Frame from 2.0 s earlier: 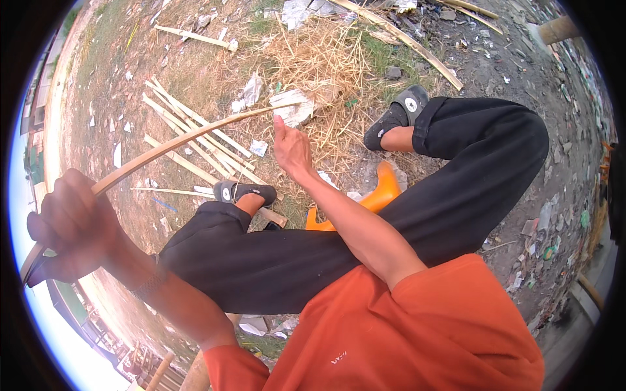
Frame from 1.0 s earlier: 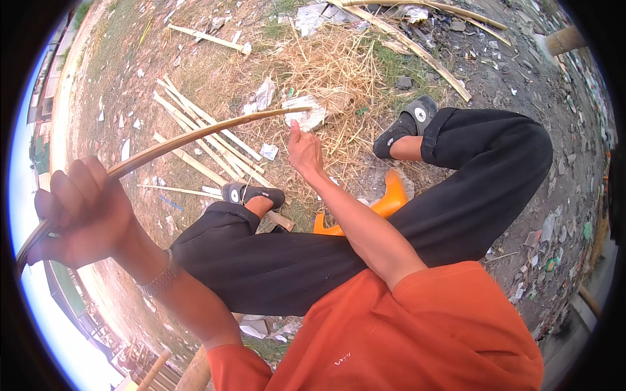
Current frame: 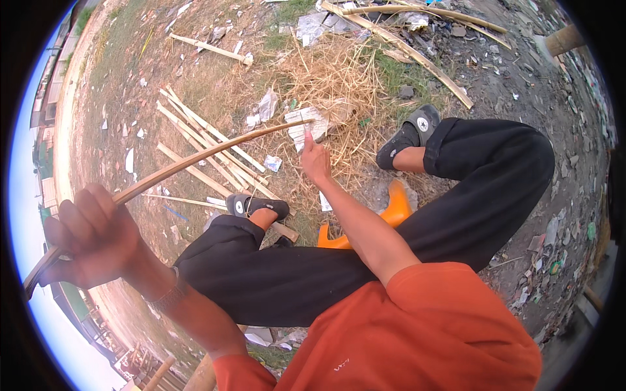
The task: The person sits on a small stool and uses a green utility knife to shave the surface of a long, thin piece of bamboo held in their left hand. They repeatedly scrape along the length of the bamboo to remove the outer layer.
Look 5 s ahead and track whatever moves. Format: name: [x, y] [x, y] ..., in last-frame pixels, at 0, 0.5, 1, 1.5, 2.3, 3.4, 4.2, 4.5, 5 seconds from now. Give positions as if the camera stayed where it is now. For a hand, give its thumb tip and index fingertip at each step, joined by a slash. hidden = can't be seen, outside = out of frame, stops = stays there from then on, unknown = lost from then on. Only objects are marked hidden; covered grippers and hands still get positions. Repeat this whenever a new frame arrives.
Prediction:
long thin bamboo strip: [168, 171] [171, 172] [173, 171] [171, 171] [170, 169] [148, 192] [132, 194] [134, 190] [139, 187]
green utility knife: [305, 129] [314, 132] [309, 125] [308, 129] [321, 130] [294, 135] [292, 129] [282, 127] [284, 123]
left hand: [47, 287]/[74, 248] [48, 287]/[74, 258] [45, 292]/[72, 254] [43, 286]/[70, 255] [43, 288]/[72, 255] [52, 293]/[82, 248] [45, 279]/[76, 227] [43, 275]/[76, 226] [42, 274]/[76, 226]
right hand: [303, 134]/[304, 156] [315, 136]/[313, 153] [312, 127]/[315, 151] [310, 132]/[311, 153] [323, 130]/[326, 148] [293, 141]/[298, 168] [291, 131]/[298, 160] [284, 129]/[295, 157] [289, 125]/[297, 149]

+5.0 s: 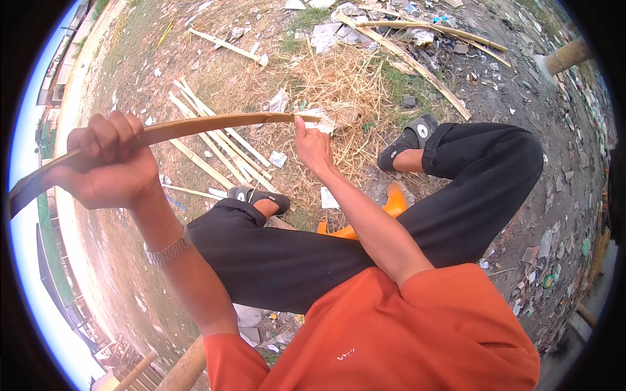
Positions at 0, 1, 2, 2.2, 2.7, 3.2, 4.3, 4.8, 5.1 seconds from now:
long thin bamboo strip: [168, 130] [194, 125] [176, 128] [178, 127] [168, 123] [175, 126] [190, 91] [201, 154] [199, 162]
green utility knife: [296, 115] [312, 126] [296, 119] [298, 118] [297, 116] [300, 115] [305, 113] [305, 131] [315, 134]
left hand: [43, 190]/[95, 153] [40, 179]/[81, 168] [41, 189]/[85, 159] [43, 191]/[87, 160] [42, 187]/[88, 158] [43, 188]/[87, 161] [53, 138]/[121, 101] [77, 249]/[120, 212] [85, 267]/[130, 224]
right hand: [301, 117]/[305, 142] [312, 126]/[312, 154] [298, 120]/[299, 142] [306, 123]/[306, 146] [300, 119]/[303, 145] [310, 119]/[311, 150] [307, 115]/[312, 126] [310, 138]/[316, 138] [314, 142]/[324, 145]

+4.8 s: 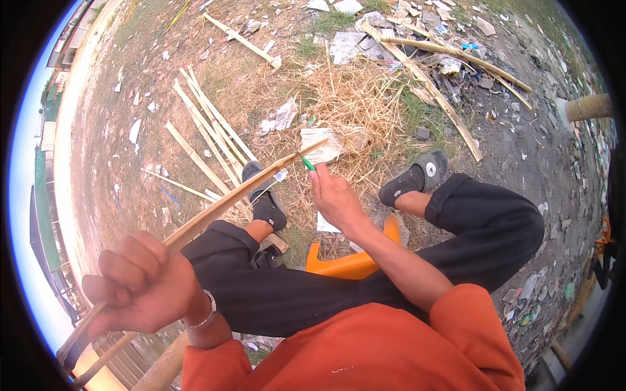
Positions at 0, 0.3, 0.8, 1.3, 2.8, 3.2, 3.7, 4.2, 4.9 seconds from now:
long thin bamboo strip: [196, 226] [194, 237] [179, 261] [183, 266] [167, 227] [174, 233] [174, 227] [175, 229] [176, 235]
green utility knife: [308, 164] [318, 168] [310, 167] [329, 156] [298, 165] [298, 173] [301, 165] [301, 160] [314, 165]
left hand: [93, 333]/[123, 293] [105, 348]/[135, 306] [113, 336]/[143, 296] [118, 343]/[147, 302] [88, 282]/[80, 247] [91, 294]/[85, 254] [90, 290]/[85, 252] [90, 297]/[82, 253] [96, 299]/[84, 256]
right hand: [312, 174]/[319, 173] [317, 177]/[327, 181] [315, 172]/[327, 171] [332, 168]/[340, 172] [302, 180]/[306, 176] [302, 183]/[309, 182] [307, 178]/[316, 176] [305, 176]/[312, 175] [310, 171]/[317, 171]

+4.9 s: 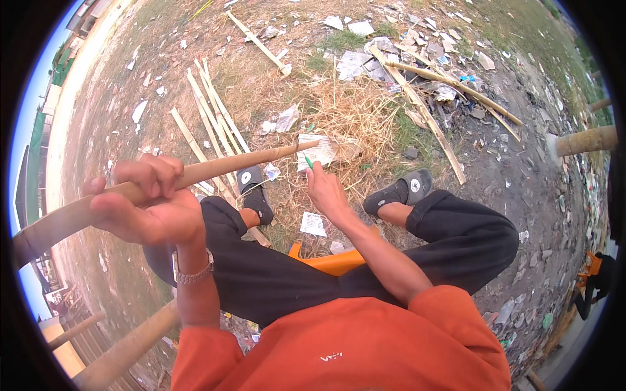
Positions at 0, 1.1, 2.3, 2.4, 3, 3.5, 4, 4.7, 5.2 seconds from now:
long thin bamboo strip: [191, 174] [183, 172] [186, 163] [184, 168] [167, 164] [171, 158] stops
green utility knife: [309, 162] [332, 170] [327, 152] [333, 156] [294, 152] [308, 154] [314, 152] [320, 148] [335, 149]
left hand: [95, 214]/[97, 173] [101, 154]/[126, 188] [91, 162]/[126, 194] [93, 162]/[127, 193] [95, 150]/[118, 182] [100, 143]/[122, 173] [101, 141]/[122, 172] [97, 144]/[121, 177] [96, 140]/[121, 168]
right hand: [305, 167]/[311, 169] [328, 172]/[335, 173] [327, 150]/[331, 165] [334, 152]/[338, 166] [303, 153]/[306, 170] [312, 153]/[313, 173] [315, 155]/[318, 174] [322, 147]/[325, 165] [333, 150]/[334, 168]

